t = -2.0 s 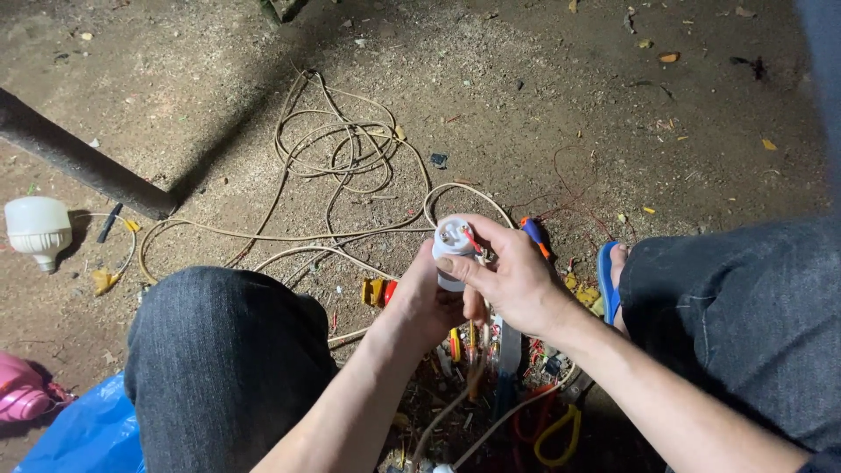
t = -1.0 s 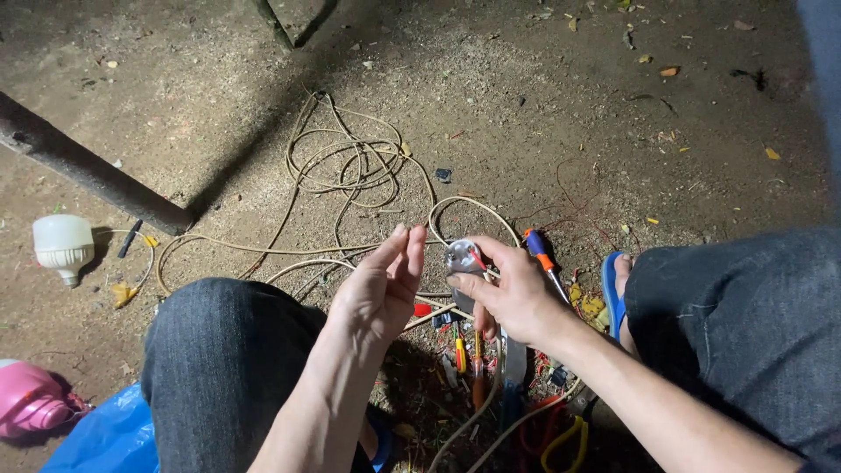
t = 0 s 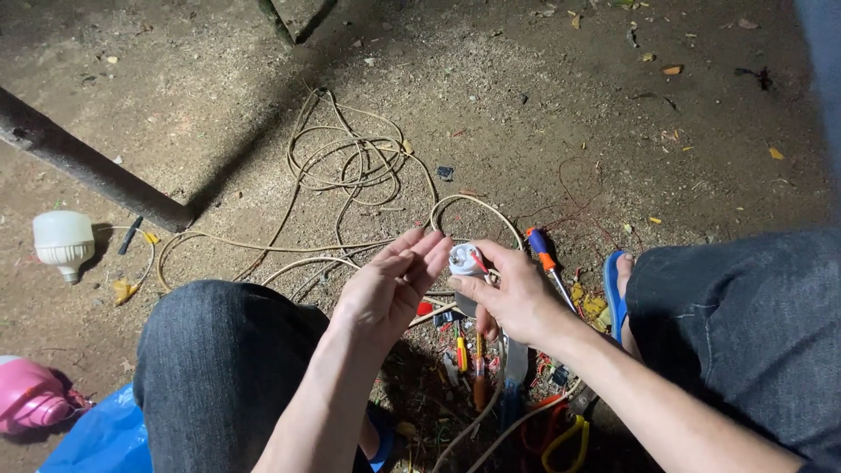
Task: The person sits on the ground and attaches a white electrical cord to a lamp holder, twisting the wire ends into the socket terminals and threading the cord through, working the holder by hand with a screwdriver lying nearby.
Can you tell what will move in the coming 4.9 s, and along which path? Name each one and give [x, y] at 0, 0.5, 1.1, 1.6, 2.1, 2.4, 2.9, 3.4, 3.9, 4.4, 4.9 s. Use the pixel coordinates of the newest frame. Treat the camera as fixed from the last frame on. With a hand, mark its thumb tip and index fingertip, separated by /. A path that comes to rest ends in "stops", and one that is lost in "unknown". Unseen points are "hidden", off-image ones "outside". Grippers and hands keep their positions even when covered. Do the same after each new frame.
white lamp holder with bulb: [465, 268] [465, 266] [451, 266] [438, 278] [430, 276] [431, 277] [441, 287] [474, 258] [487, 270] [486, 280] [489, 285]
long white electrical cord: [501, 368] [500, 368] [478, 364] [474, 366] [453, 356] [458, 356] [439, 364] [436, 354] [438, 368] [450, 386] [461, 375]
left hand: [407, 254]/[416, 231] [420, 242]/[421, 235] [427, 272]/[439, 276] [413, 275]/[416, 276] [402, 267]/[412, 266] [400, 267]/[409, 259] [410, 272]/[414, 263] [411, 257]/[408, 249] [476, 302]/[465, 265] [487, 315]/[469, 272] [495, 316]/[473, 279]
right hand: [454, 277]/[455, 248] [453, 275]/[457, 245] [431, 287]/[433, 245] [432, 294]/[447, 249] [456, 277]/[457, 255] [458, 282]/[448, 242] [447, 297]/[432, 257] [468, 265]/[468, 233] [483, 286]/[482, 247] [481, 291]/[478, 256] [487, 296]/[484, 263]

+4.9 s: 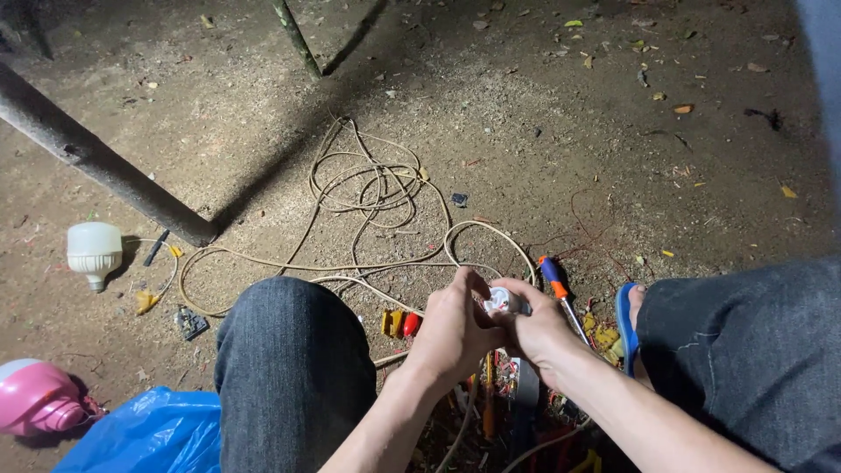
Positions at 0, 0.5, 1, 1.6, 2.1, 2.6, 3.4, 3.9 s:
white lamp holder with bulb: [501, 304] [503, 297] [503, 286] [489, 281] stops
long white electrical cord: [473, 392] [474, 388] [475, 378] [472, 369] [471, 369] [467, 373] [468, 372] [474, 371]
left hand: [508, 333]/[487, 297] [518, 334]/[498, 305] [527, 323]/[485, 277] [515, 324]/[480, 254] [518, 324]/[500, 264] [519, 328]/[495, 271] [525, 324]/[496, 267] [523, 320]/[487, 271]
right hand: [498, 315]/[495, 282] [502, 308]/[500, 274] [502, 295]/[503, 262] [486, 292]/[492, 257] [478, 294]/[477, 259] [481, 296]/[477, 264] [487, 290]/[483, 261] [487, 290]/[490, 265]

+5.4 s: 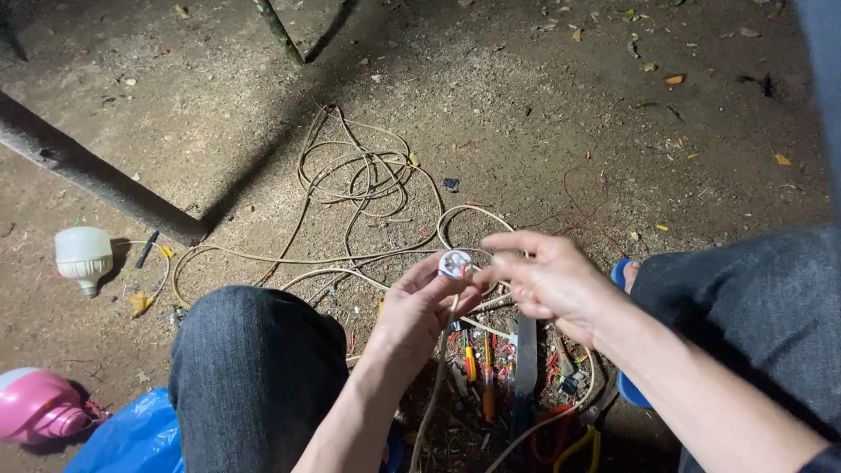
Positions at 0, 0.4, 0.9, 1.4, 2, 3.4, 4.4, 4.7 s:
white lamp holder with bulb: [455, 267] [452, 261] [446, 260] [450, 265] [450, 271] [451, 276] [452, 286] [449, 288]
long white electrical cord: [439, 355] [439, 353] [436, 351] [437, 356] [437, 360] [433, 367] [437, 374] [440, 373]
left hand: [468, 279]/[454, 254] [464, 279]/[451, 244] [459, 271]/[447, 245] [463, 281]/[445, 254] [466, 287]/[445, 257] [471, 290]/[450, 260] [471, 305]/[449, 267] [469, 309]/[448, 270]
right hand: [500, 255]/[485, 240] [530, 265]/[510, 264] [537, 242]/[520, 241] [492, 253]/[489, 248] [486, 267]/[483, 257] [487, 269]/[485, 262] [492, 271]/[493, 273] [490, 276]/[492, 280]

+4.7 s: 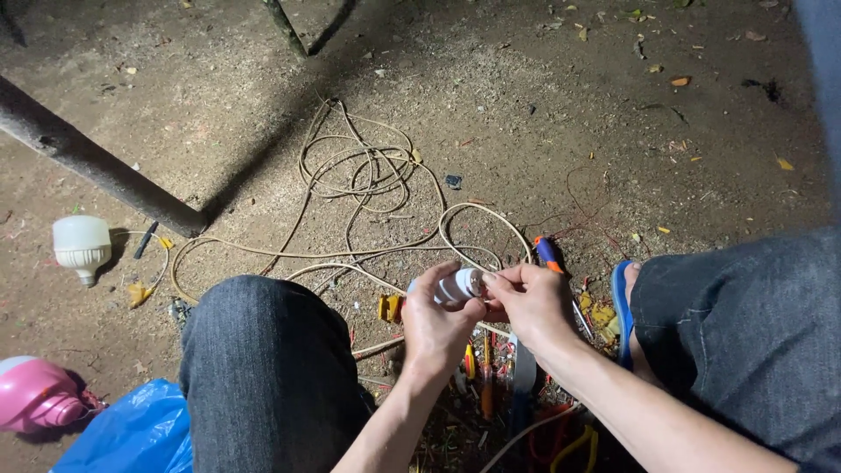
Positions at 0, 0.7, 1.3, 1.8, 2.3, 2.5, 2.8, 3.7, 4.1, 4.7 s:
long white electrical cord: [444, 371] [448, 372] [451, 375] [449, 387] [452, 382] stops
right hand: [495, 273]/[497, 278] [501, 286]/[500, 295] [502, 282]/[498, 291] [501, 276]/[497, 309] [500, 267]/[502, 281] [497, 268]/[497, 267] [494, 270]/[495, 268] [492, 277]/[486, 277] [491, 273]/[486, 283] [494, 275]/[491, 272]

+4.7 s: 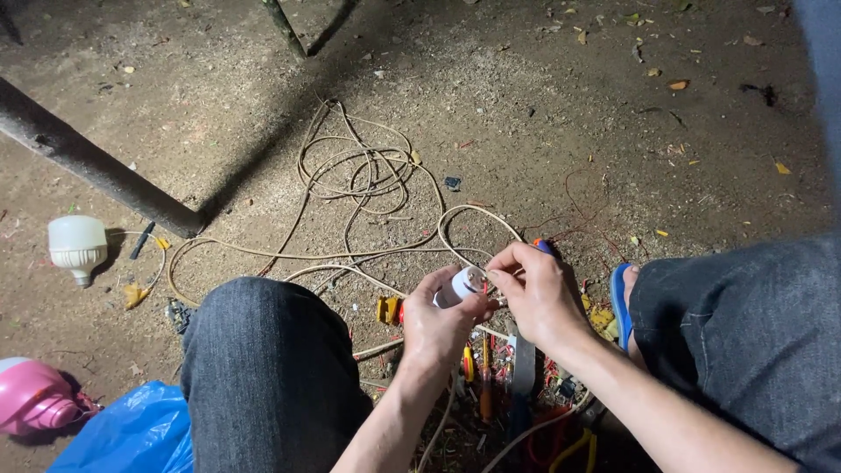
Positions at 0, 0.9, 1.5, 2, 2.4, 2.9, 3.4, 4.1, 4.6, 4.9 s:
right hand: [492, 276]/[490, 273] [498, 274]/[498, 268] [490, 280]/[488, 272] [492, 279]/[490, 284] [492, 273]/[488, 279] [494, 279]/[486, 282] [496, 274]/[489, 286] [501, 267]/[499, 298] [493, 279]/[502, 306] [494, 282]/[498, 289]

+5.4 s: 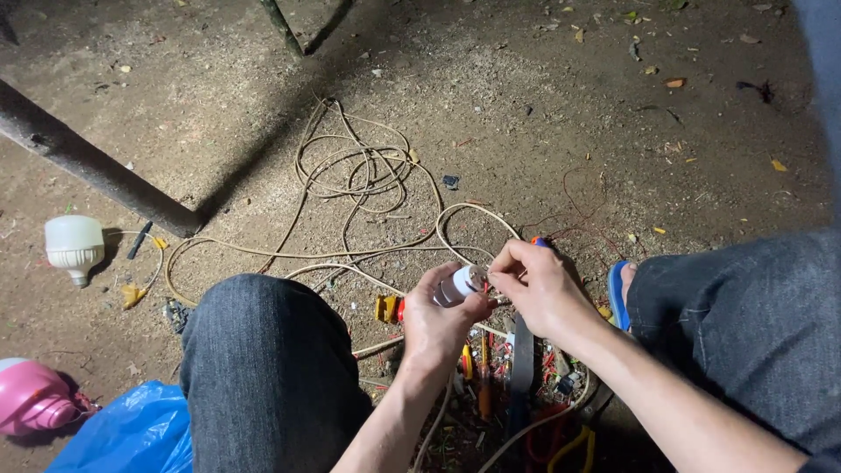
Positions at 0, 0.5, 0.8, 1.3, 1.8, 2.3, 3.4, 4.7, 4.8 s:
long white electrical cord: [451, 381] [451, 379] [456, 376] [456, 376] [449, 380] [447, 382] [448, 386] [472, 368] [473, 369]
right hand: [499, 282]/[495, 275] [498, 280]/[492, 272] [498, 276]/[491, 269] [501, 277]/[496, 292] [496, 275]/[496, 299] [500, 272]/[499, 304] [501, 272]/[507, 304] [504, 265]/[496, 256] [502, 269]/[492, 260]

